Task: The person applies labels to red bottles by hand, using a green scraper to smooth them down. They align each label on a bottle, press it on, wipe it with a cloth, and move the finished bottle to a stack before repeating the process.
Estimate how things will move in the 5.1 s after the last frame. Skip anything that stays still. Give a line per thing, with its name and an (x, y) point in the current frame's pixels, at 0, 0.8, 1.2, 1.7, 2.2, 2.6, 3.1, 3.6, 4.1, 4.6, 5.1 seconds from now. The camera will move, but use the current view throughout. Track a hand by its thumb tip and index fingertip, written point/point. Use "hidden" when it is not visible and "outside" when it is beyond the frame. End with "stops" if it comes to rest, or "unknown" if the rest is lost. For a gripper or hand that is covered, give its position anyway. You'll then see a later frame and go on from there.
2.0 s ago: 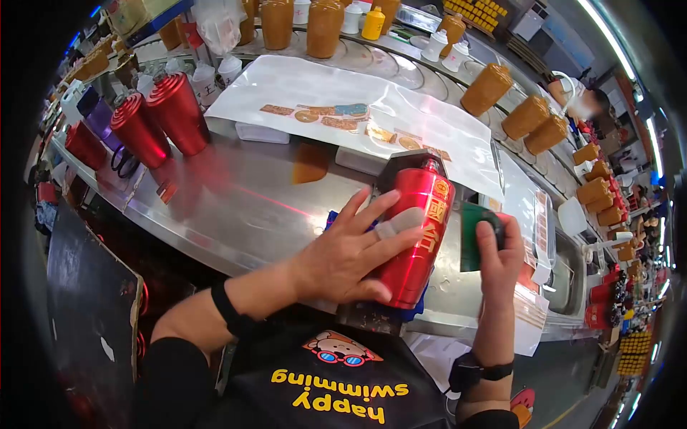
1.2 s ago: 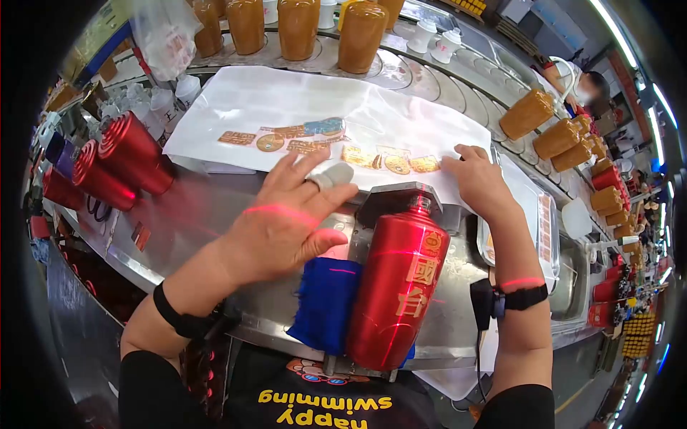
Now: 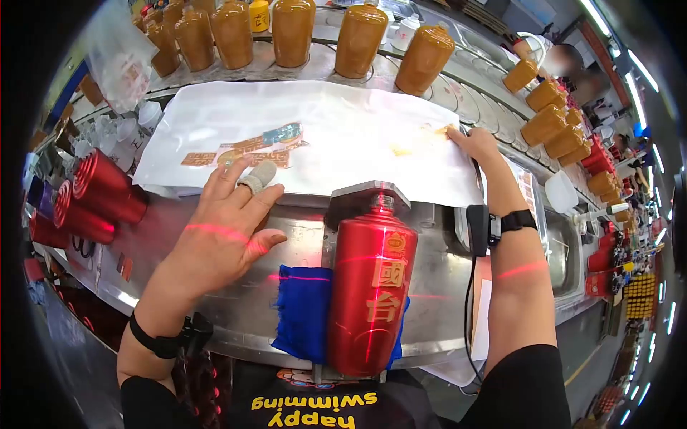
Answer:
gold label strip with round medallion: (427, 138) (545, 206) outside (385, 399) (373, 373) (374, 365) (373, 362) (374, 361) (378, 375) (384, 369) (383, 366)
left hand: (283, 238)/(278, 187) (441, 141)/(447, 57) (563, 194)/(545, 170) (316, 350)/(324, 340) (302, 336)/(307, 338) (303, 334)/(307, 339) (305, 333)/(309, 338) (306, 333)/(309, 338) (293, 323)/(280, 289) (364, 353)/(334, 288) (370, 372)/(348, 317)
right hand: (449, 132)/(468, 144) (483, 116)/(489, 115) (469, 264)/(466, 252) (423, 365)/(421, 366) (406, 343)/(407, 343) (404, 338)/(407, 339) (401, 338)/(403, 337) (401, 334)/(407, 335) (401, 334)/(404, 332) (405, 332)/(405, 333) (411, 337)/(406, 331)

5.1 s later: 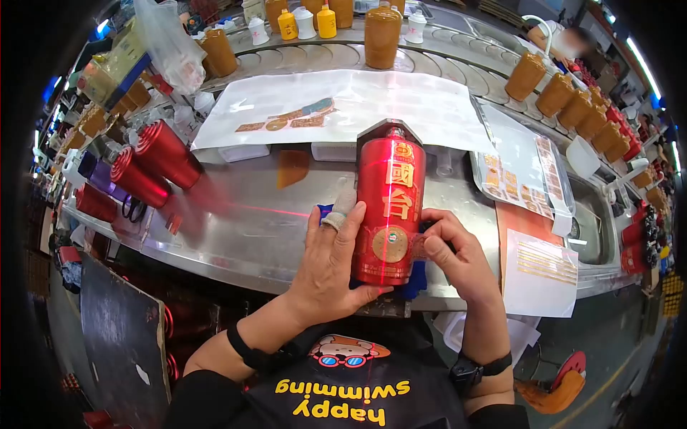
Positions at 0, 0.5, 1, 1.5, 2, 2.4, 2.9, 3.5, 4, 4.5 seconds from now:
gold label strip with round medallion: (390, 243) (374, 242) (379, 240) (382, 241) (382, 240) (384, 240) (389, 242) (392, 243) stops
left hand: (387, 287)/(360, 203) (380, 288)/(352, 204) (400, 242)/(357, 172) (403, 240)/(364, 169) (399, 244)/(360, 172) (397, 242)/(357, 172) (398, 233)/(356, 175) (394, 230)/(357, 173) (407, 245)/(359, 173) (403, 233)/(364, 168)
right hand: (424, 241)/(422, 246) (419, 244)/(425, 245) (420, 241)/(427, 244) (417, 239)/(422, 242) (417, 241)/(421, 244) (424, 245)/(427, 246) (426, 239)/(426, 230) (441, 253)/(436, 235) (440, 261)/(432, 243) (445, 242)/(440, 226)

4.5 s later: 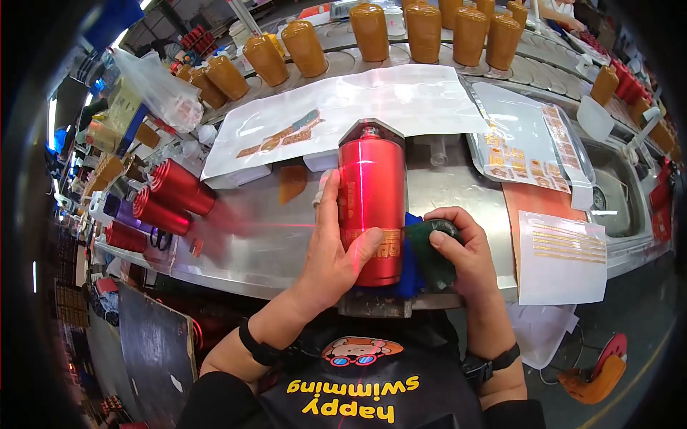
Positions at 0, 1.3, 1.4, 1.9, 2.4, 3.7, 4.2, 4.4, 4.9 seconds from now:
red bottle with gold characters: (371, 206) (367, 207) (366, 207) (366, 208) (364, 209) (362, 209) (358, 210) stops
green scraper: (432, 252) (418, 232) (417, 233) (445, 227) (413, 252) (423, 255) (415, 243) (412, 239) (404, 228)
gold label strip with round medallion: (376, 242) (370, 245) (370, 246) (369, 246) (359, 244) (363, 245) hidden hidden hidden
left hand: (380, 232)/(337, 174) (357, 236)/(345, 188) (356, 236)/(338, 186) (359, 236)/(334, 184) (366, 287)/(328, 199) (356, 277)/(330, 200) unknown
right hand: (432, 236)/(427, 219) (398, 247)/(405, 243) (398, 246)/(405, 244) (435, 227)/(441, 203) (411, 240)/(416, 218) (419, 246)/(423, 231) unknown

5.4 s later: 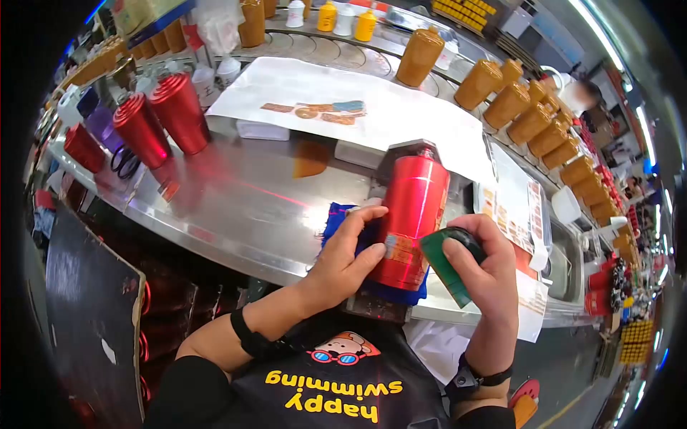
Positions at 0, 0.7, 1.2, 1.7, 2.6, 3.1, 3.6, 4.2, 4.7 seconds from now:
green scraper: (450, 261) (416, 243) (444, 247) hidden hidden hidden (453, 248) (439, 257) (445, 264)
left hand: (381, 249)/(383, 212) (385, 261)/(377, 227) (374, 232)/(370, 235) (379, 228)/(372, 229) (381, 231)/(372, 232) (372, 236)/(368, 220) (386, 279)/(379, 211) (390, 280)/(376, 212) (391, 276)/(401, 227)
right hand: (451, 243)/(453, 230) (417, 226)/(419, 212) (440, 241)/(444, 218) (411, 241)/(439, 210) (415, 239)/(439, 210) (418, 234)/(436, 206) (450, 243)/(470, 214) (448, 249)/(450, 236) (454, 253)/(454, 240)

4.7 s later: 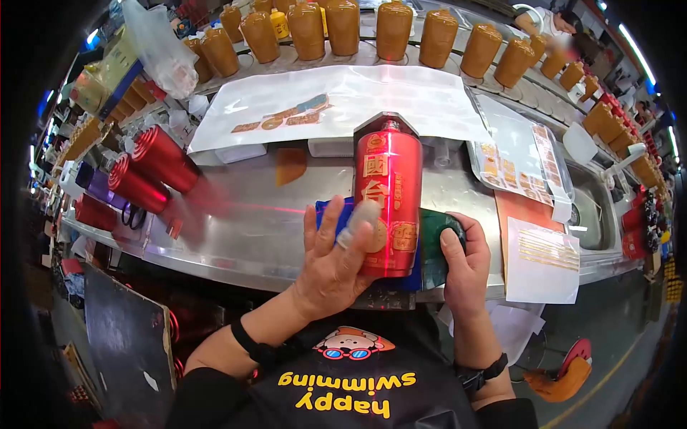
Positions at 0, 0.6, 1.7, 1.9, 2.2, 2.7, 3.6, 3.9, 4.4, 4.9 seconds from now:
red bottle with gold characters: (388, 202) (390, 201) (396, 200) (399, 200) (397, 198) (395, 199) (390, 198) (391, 199) (391, 198) (414, 206)
gold label strip with round medallion: (386, 236) (390, 236) (399, 237) (402, 238) (404, 239) (402, 239) (393, 238) (393, 235) (394, 236) (401, 240)
left hand: (378, 270)/(367, 219) (370, 272)/(369, 231) (381, 227)/(393, 210) (388, 224)/(403, 207) (399, 228)/(408, 193) (398, 225)/(393, 171) (383, 224)/(368, 167) (389, 222)/(369, 163) (380, 227)/(392, 193) (391, 233)/(401, 226)
right hand: (445, 231)/(445, 216) (438, 233)/(439, 219) (442, 248)/(439, 230) (440, 244)/(438, 226) (436, 241)/(432, 221) (434, 240)/(431, 219) (432, 241)/(433, 224) (447, 240)/(447, 222) (437, 240)/(434, 220) (438, 253)/(434, 227)

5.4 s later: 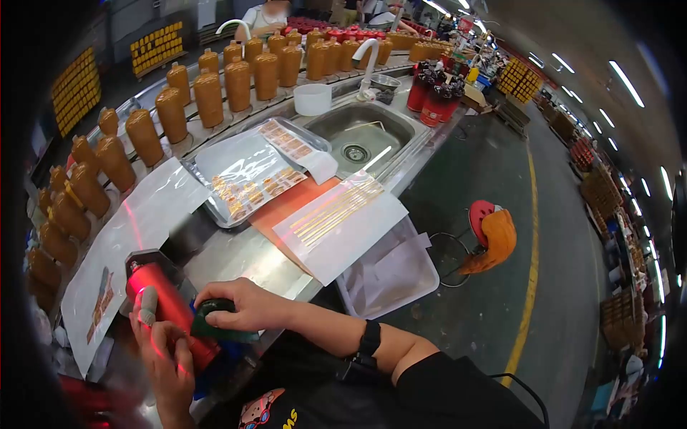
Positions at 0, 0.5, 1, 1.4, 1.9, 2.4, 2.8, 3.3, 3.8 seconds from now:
red bottle with gold characters: (170, 311) (162, 317) (158, 321) stops
green scraper: (220, 321) (221, 326) (208, 307) hidden hidden hidden hidden (200, 316) (177, 332)
left hand: (175, 342)/(175, 337) (174, 342)/(171, 328) (171, 342)/(170, 332) (159, 343)/(148, 331) (169, 338)/(144, 320) (166, 333)/(140, 318) (171, 334)/(140, 314) (172, 348)/(138, 324) (202, 361)/(146, 339)
right hand: (212, 321)/(199, 303) (215, 322)/(203, 309) (205, 305)/(191, 293) (184, 335)/(183, 328) (179, 325)/(182, 323) (179, 323)/(184, 322) (183, 317)/(182, 312) (193, 309)/(187, 291) (193, 336)/(178, 325)

